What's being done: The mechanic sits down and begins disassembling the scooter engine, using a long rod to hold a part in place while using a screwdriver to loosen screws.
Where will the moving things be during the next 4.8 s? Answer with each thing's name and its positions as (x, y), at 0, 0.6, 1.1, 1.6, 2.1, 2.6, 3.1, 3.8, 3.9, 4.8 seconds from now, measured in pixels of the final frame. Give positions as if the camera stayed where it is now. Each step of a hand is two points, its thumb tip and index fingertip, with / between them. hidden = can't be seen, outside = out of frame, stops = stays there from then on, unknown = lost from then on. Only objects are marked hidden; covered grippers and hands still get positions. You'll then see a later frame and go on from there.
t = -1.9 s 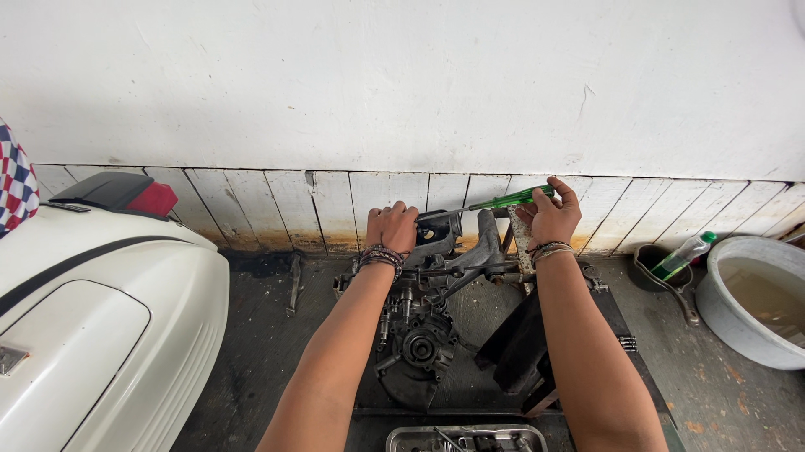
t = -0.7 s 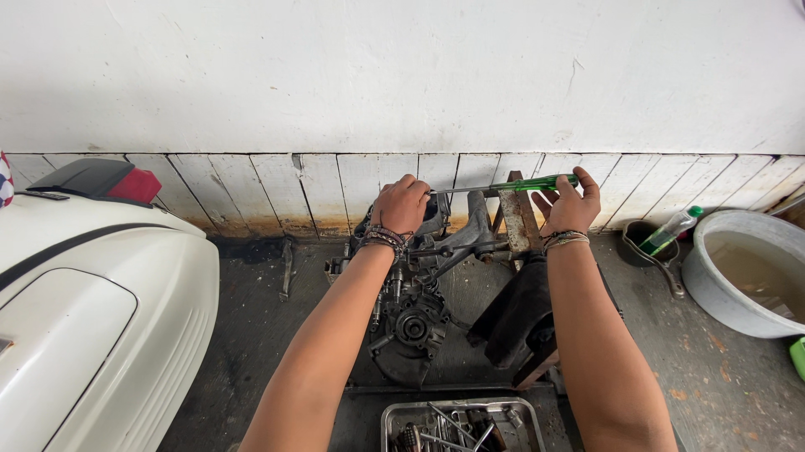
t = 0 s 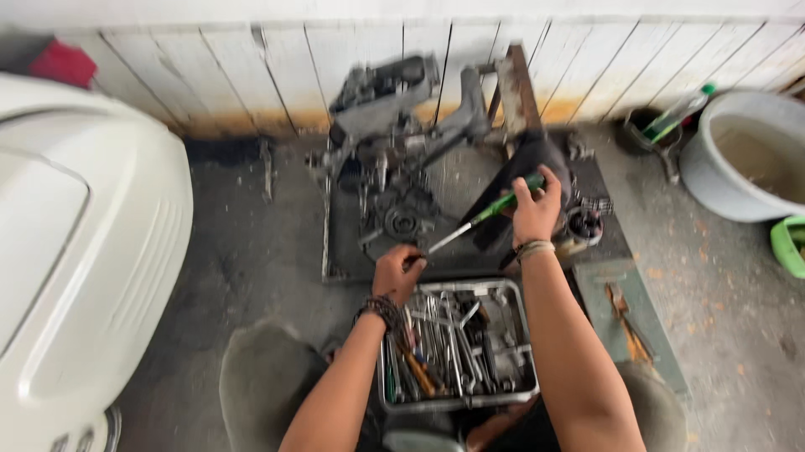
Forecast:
green-handled screwdriver: (485, 215) (487, 240) (437, 270) (441, 276) (431, 272) (403, 283) (393, 288) (370, 297) (363, 301) (398, 321)
left hand: (423, 257)/(422, 253) (413, 274)/(415, 269) (423, 292)/(425, 291) (425, 282)/(423, 281) (419, 282)/(417, 280) (369, 304)/(369, 299) (360, 312)/(358, 313) (355, 310)/(356, 309) (351, 314)/(352, 312) (347, 324)/(347, 324)
right hand: (524, 179)/(542, 169) (520, 212)/(545, 196) (428, 275)/(429, 271) (430, 286)/(429, 278) (422, 282)/(423, 277) (394, 287)/(396, 295) (386, 295)/(387, 300) (365, 306)/(363, 307) (358, 308)/(356, 309) (389, 295)/(392, 294)

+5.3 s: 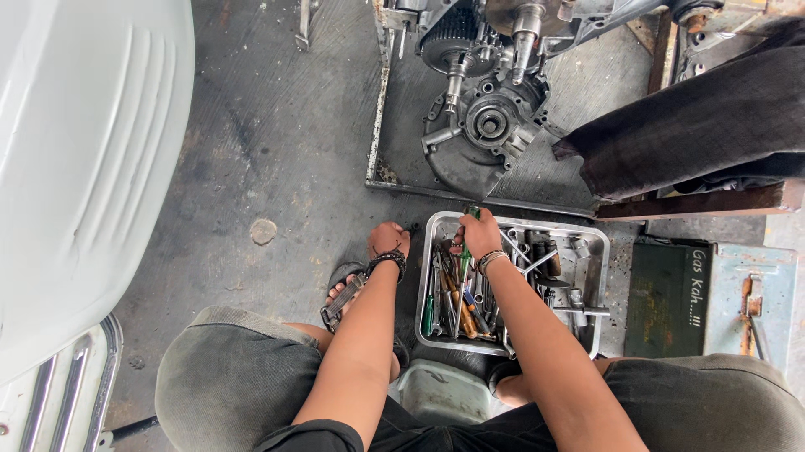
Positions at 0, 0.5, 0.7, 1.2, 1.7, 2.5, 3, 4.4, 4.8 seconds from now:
green-handled screwdriver: (467, 249) (443, 251) (448, 239) (508, 207) outside hidden hidden hidden hidden
left hand: (404, 233)/(402, 235) (400, 224)/(396, 229) (430, 228)/(430, 236) (474, 214)/(480, 219) (577, 113)/(580, 101) outside outside outside outside
right hand: (461, 218)/(462, 217) (427, 236)/(447, 225) (439, 218)/(459, 207) (500, 188)/(504, 194) outside unknown

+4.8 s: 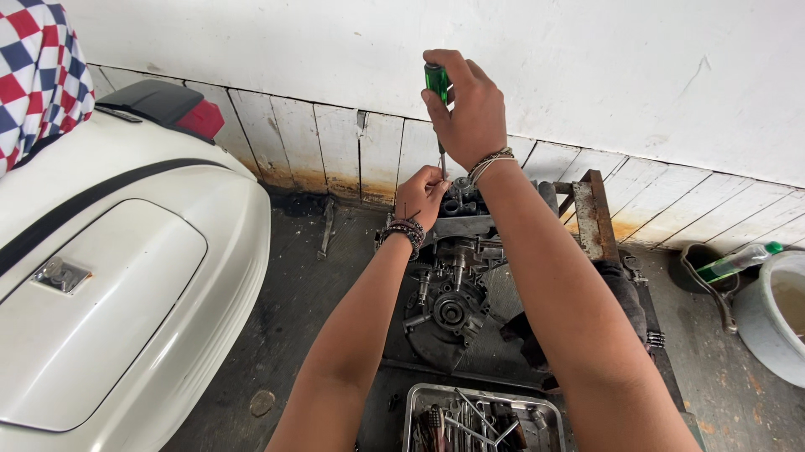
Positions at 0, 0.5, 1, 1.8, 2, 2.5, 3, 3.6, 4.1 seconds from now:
green-handled screwdriver: (439, 116) (443, 125) (446, 125) (445, 131) (442, 135) (448, 139) (449, 135) (448, 133) (453, 122)
right hand: (428, 93)/(428, 60) (428, 77)/(434, 64) (444, 78)/(436, 64) (440, 82)/(434, 72) (421, 85)/(425, 78) (437, 87)/(430, 76) (433, 91)/(431, 77) (433, 98)/(429, 79) (444, 100)/(450, 72)

